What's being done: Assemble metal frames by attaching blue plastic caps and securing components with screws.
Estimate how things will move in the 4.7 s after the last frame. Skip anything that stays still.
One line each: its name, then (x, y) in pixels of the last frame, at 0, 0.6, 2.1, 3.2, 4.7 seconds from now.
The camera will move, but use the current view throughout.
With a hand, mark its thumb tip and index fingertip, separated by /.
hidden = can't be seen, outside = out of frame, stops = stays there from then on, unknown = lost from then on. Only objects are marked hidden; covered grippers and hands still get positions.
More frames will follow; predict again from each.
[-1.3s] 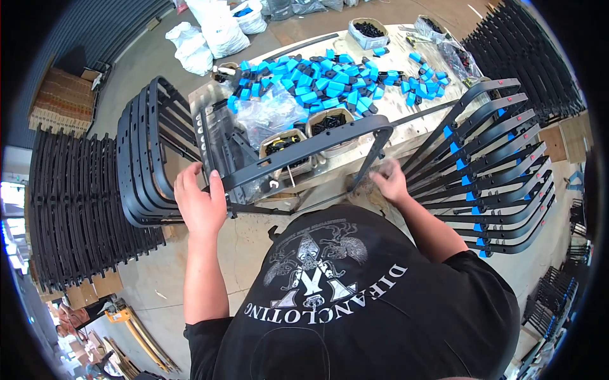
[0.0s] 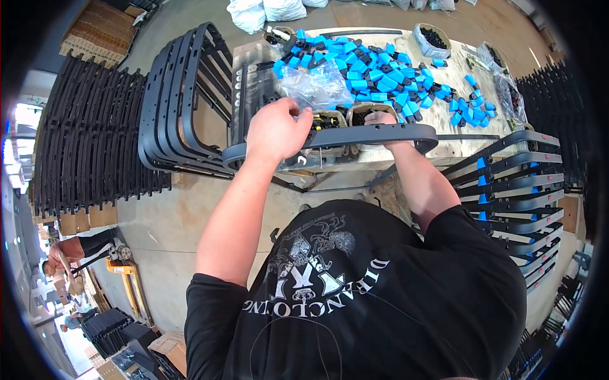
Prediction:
right hand: (367, 122)/(366, 120) (381, 118)/(375, 118) (329, 140)/(327, 138) (321, 140)/(322, 138) (325, 124)/(323, 128)

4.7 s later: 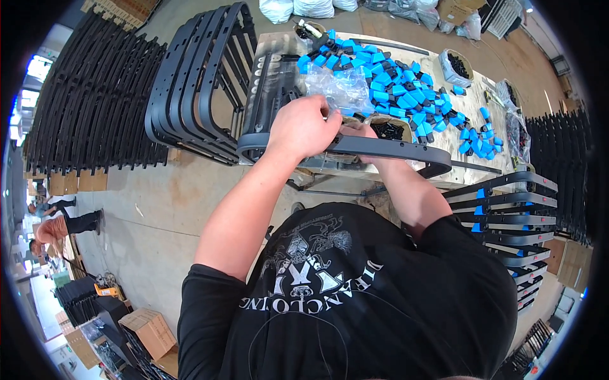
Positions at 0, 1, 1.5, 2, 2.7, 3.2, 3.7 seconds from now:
bunch of blue and black plastic caps: hidden hidden (413, 90) (434, 119) (378, 213) (376, 212) (428, 213)
handful of small black screws: hidden hidden hidden hidden (397, 201) (394, 201) (435, 207)
left hand: (335, 115)/(321, 118) (395, 104)/(390, 91) (410, 107)/(421, 93) (439, 130)/(440, 113) (378, 240)/(396, 202) (379, 234)/(397, 200) (434, 229)/(438, 205)
right hand: (342, 129)/(338, 132) (419, 221)/(417, 226) (413, 266)/(411, 269) (426, 234)/(424, 237) (404, 185)/(406, 184) (399, 185)/(401, 184) (439, 194)/(436, 192)

